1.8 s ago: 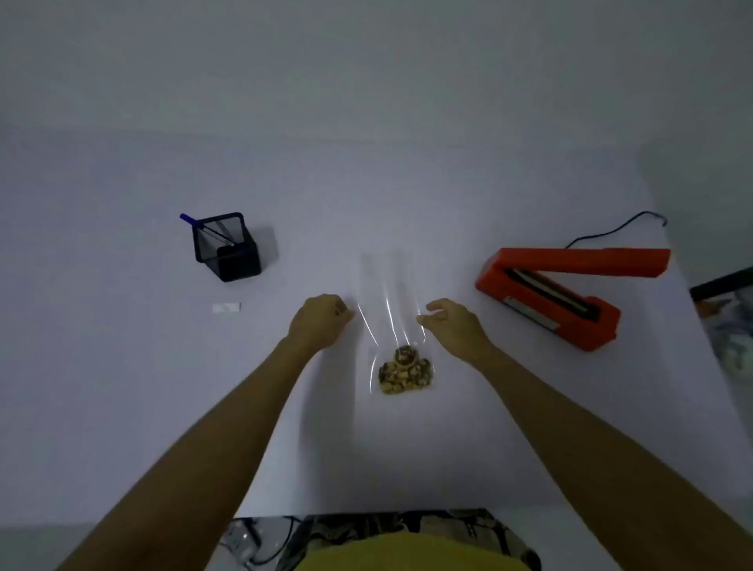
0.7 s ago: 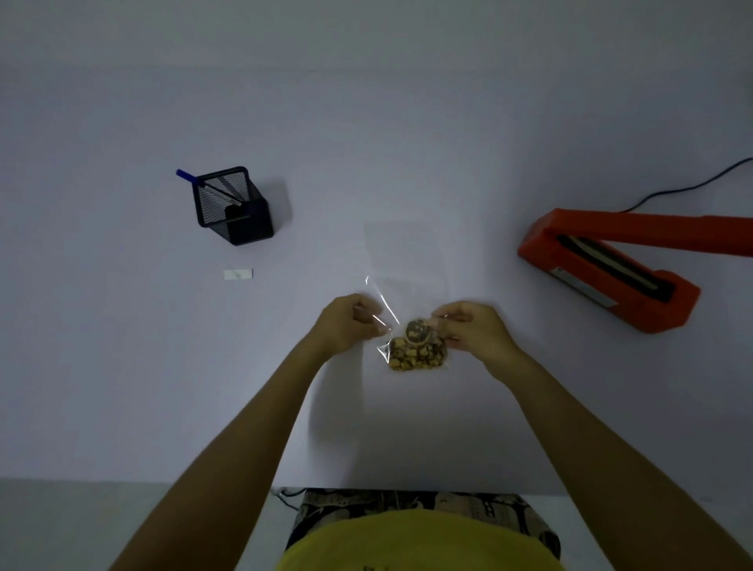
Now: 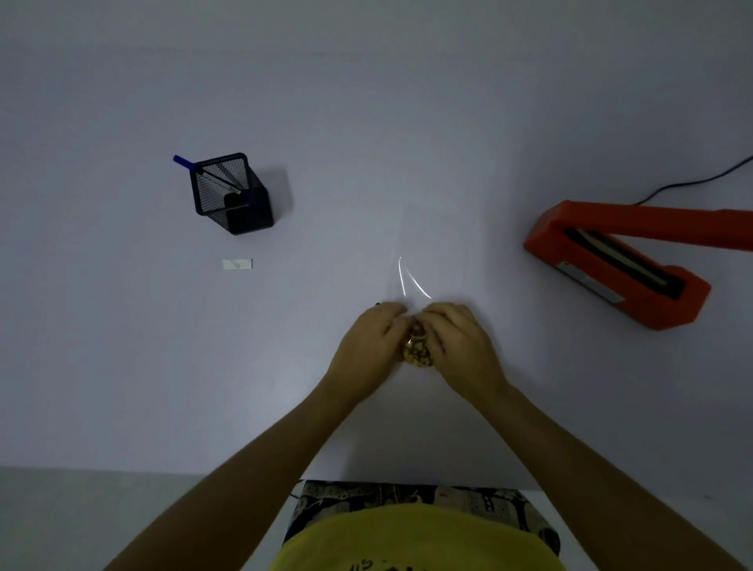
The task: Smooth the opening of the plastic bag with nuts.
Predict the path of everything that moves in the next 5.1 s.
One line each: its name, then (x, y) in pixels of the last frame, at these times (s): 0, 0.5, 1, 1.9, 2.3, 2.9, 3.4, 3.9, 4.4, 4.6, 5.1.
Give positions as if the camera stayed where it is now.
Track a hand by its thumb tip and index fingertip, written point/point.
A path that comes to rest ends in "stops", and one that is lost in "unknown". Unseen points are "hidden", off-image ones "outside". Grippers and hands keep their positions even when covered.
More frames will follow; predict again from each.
clear plastic bag with nuts: (425, 292) (415, 287) (395, 274) stops
left hand: (403, 337)/(406, 318) (406, 346)/(398, 313) (408, 338)/(400, 302) (405, 342)/(398, 305) (398, 338)/(389, 299) (401, 337)/(389, 299) (401, 335)/(389, 298) (401, 334)/(389, 297) (401, 335)/(388, 299) (401, 339)/(388, 300) (403, 333)/(401, 289)
right hand: (432, 325)/(423, 318) (429, 328)/(424, 304) (436, 334)/(430, 300) (402, 300)/(381, 268) (396, 248)/(375, 222) (391, 222)/(369, 203) (394, 239)/(375, 217) (387, 237)/(367, 216) (388, 280)/(404, 229) (403, 286)/(419, 225) (408, 284)/(427, 217)

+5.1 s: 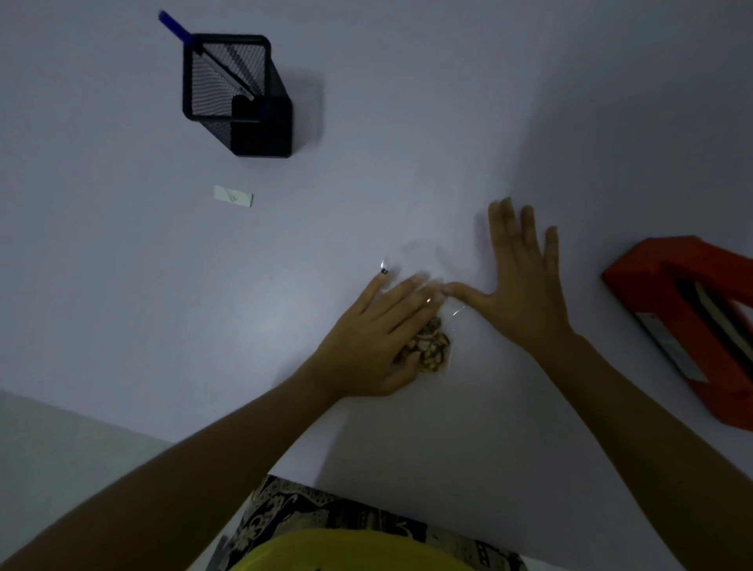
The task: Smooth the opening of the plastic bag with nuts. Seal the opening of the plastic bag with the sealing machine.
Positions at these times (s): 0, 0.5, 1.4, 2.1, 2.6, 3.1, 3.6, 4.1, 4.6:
clear plastic bag with nuts: (431, 271) (431, 271) (431, 271) (431, 271) (431, 271) (442, 291) (478, 322) (624, 410) (633, 401)
left hand: (420, 346)/(434, 291) (427, 352)/(440, 302) (427, 353)/(440, 305) (429, 354)/(439, 306) (429, 348)/(440, 296) (431, 212)/(405, 199) (497, 257)/(498, 272) (665, 344)/(661, 358) (700, 310)/(678, 326)
right hand: (444, 284)/(496, 205) (487, 288)/(532, 219) (429, 281)/(399, 238) (459, 293)/(494, 245) (456, 296)/(507, 251) (455, 295)/(514, 251) (565, 301)/(550, 293) (744, 418)/(714, 408) outside/(731, 393)

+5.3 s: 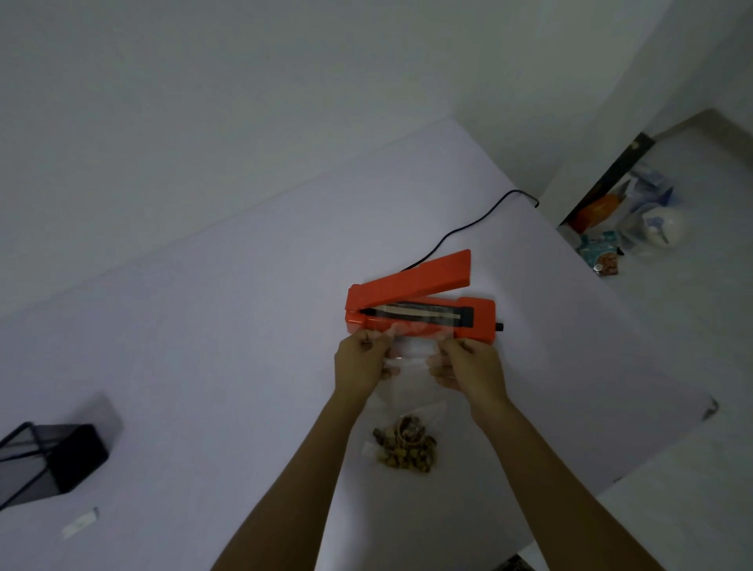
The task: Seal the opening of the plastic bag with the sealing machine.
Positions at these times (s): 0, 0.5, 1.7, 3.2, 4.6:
left hand: (391, 327)/(391, 341) (392, 326)/(390, 341) (391, 326)/(390, 343) (401, 403)/(402, 396) (397, 403)/(399, 397)
right hand: (443, 336)/(436, 350) (496, 304)/(488, 336) (487, 276)/(490, 296) (486, 310)/(495, 314) (485, 311)/(494, 315)

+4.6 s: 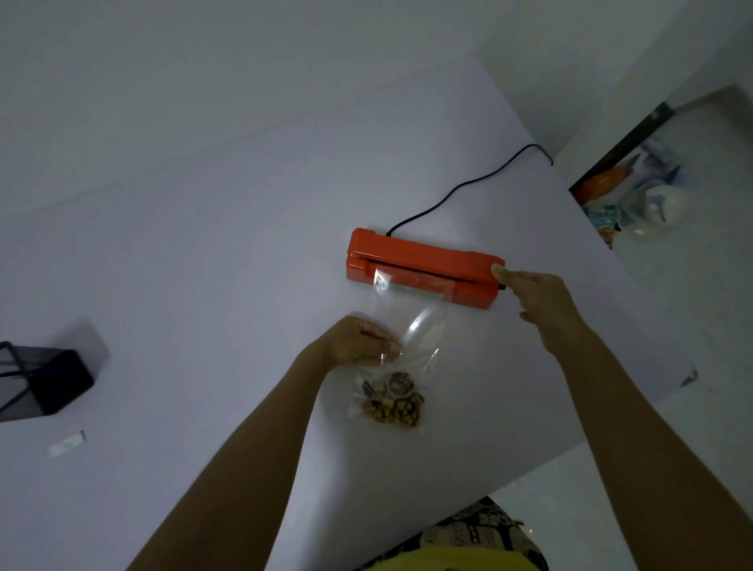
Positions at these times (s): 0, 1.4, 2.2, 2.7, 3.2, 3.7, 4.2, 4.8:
clear plastic bag with nuts: (405, 347) (399, 345) (415, 327) (409, 301) (404, 297) (385, 317) (272, 375) (242, 427)
red sealing machine: (425, 268) (411, 261) (423, 260) (423, 258) (422, 258) (413, 247) stops
left hand: (394, 350)/(397, 345) (373, 272)/(365, 220) (387, 278)/(376, 240) (387, 278)/(375, 242) (384, 272)/(373, 242) (344, 357)/(366, 317) (269, 406)/(269, 389) (255, 405)/(249, 370)
right hand: (496, 263)/(502, 270) (463, 255)/(459, 260) (459, 277)/(454, 279) (444, 256)/(438, 261) (446, 255)/(442, 257) (428, 282)/(424, 283) (291, 314)/(289, 313) (279, 381)/(289, 350)

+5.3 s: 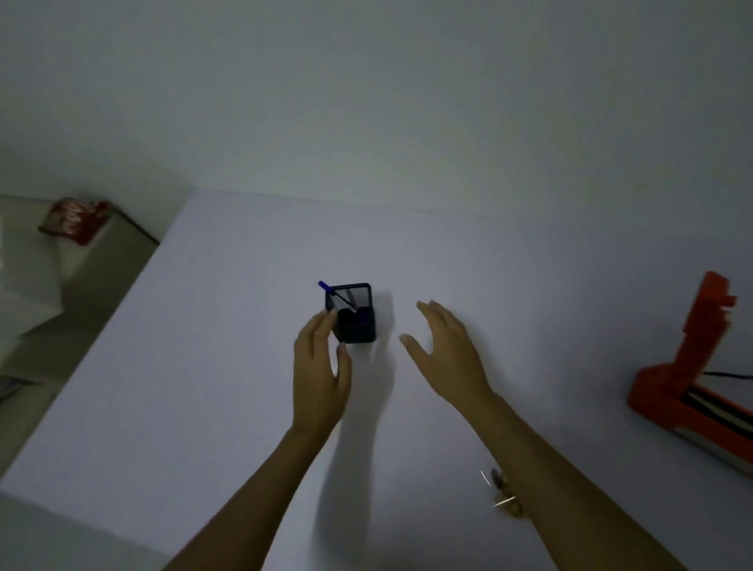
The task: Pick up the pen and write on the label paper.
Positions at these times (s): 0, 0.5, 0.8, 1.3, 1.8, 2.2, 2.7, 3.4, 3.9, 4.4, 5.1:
blue marker pen: (341, 299) (341, 299) (344, 297) (323, 263) (299, 302) (288, 288) (354, 373) (358, 410) stops
small blue pen cap: (322, 285) (322, 285) (326, 281) (288, 212) (283, 265) (279, 301) (275, 340) (291, 374) hidden hidden hidden
left hand: (340, 342)/(329, 311) (324, 316)/(330, 297) (324, 322)/(324, 295) (268, 239)/(283, 228) (253, 225)/(276, 225) (210, 213)/(211, 218) (274, 333)/(277, 338) (301, 369)/(302, 359) (338, 375)/(332, 358) (343, 367)/(335, 357) (338, 361)/(339, 362)
right hand: (404, 334)/(421, 301) (354, 307)/(362, 293) (343, 308)/(351, 299) (297, 237)/(289, 254) (255, 239)/(254, 277) (288, 291)/(289, 321) (342, 353)/(318, 347) (337, 407)/(350, 404) (341, 410)/(353, 410) stops

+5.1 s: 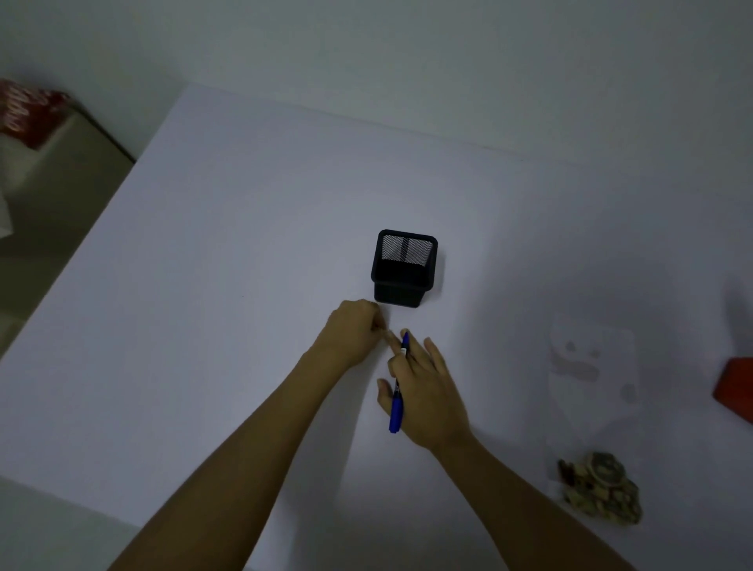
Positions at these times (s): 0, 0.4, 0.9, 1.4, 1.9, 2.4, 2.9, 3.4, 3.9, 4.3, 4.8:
blue marker pen: (399, 384) (408, 358) (440, 374) (423, 370) (414, 376) (424, 360) (436, 351) (426, 346) stops
left hand: (379, 324)/(378, 324) (381, 318)/(392, 317) (415, 342)/(414, 366) (404, 361)/(408, 376) (404, 394)/(400, 378) (391, 391)/(394, 373) stops
right hand: (382, 382)/(394, 382) (399, 349)/(397, 362) (426, 367)/(426, 379) (415, 362)/(413, 378) (412, 372)/(410, 384) (401, 336)/(401, 316) (397, 335)/(408, 358) (400, 336)/(415, 358) (403, 336)/(417, 359) stops

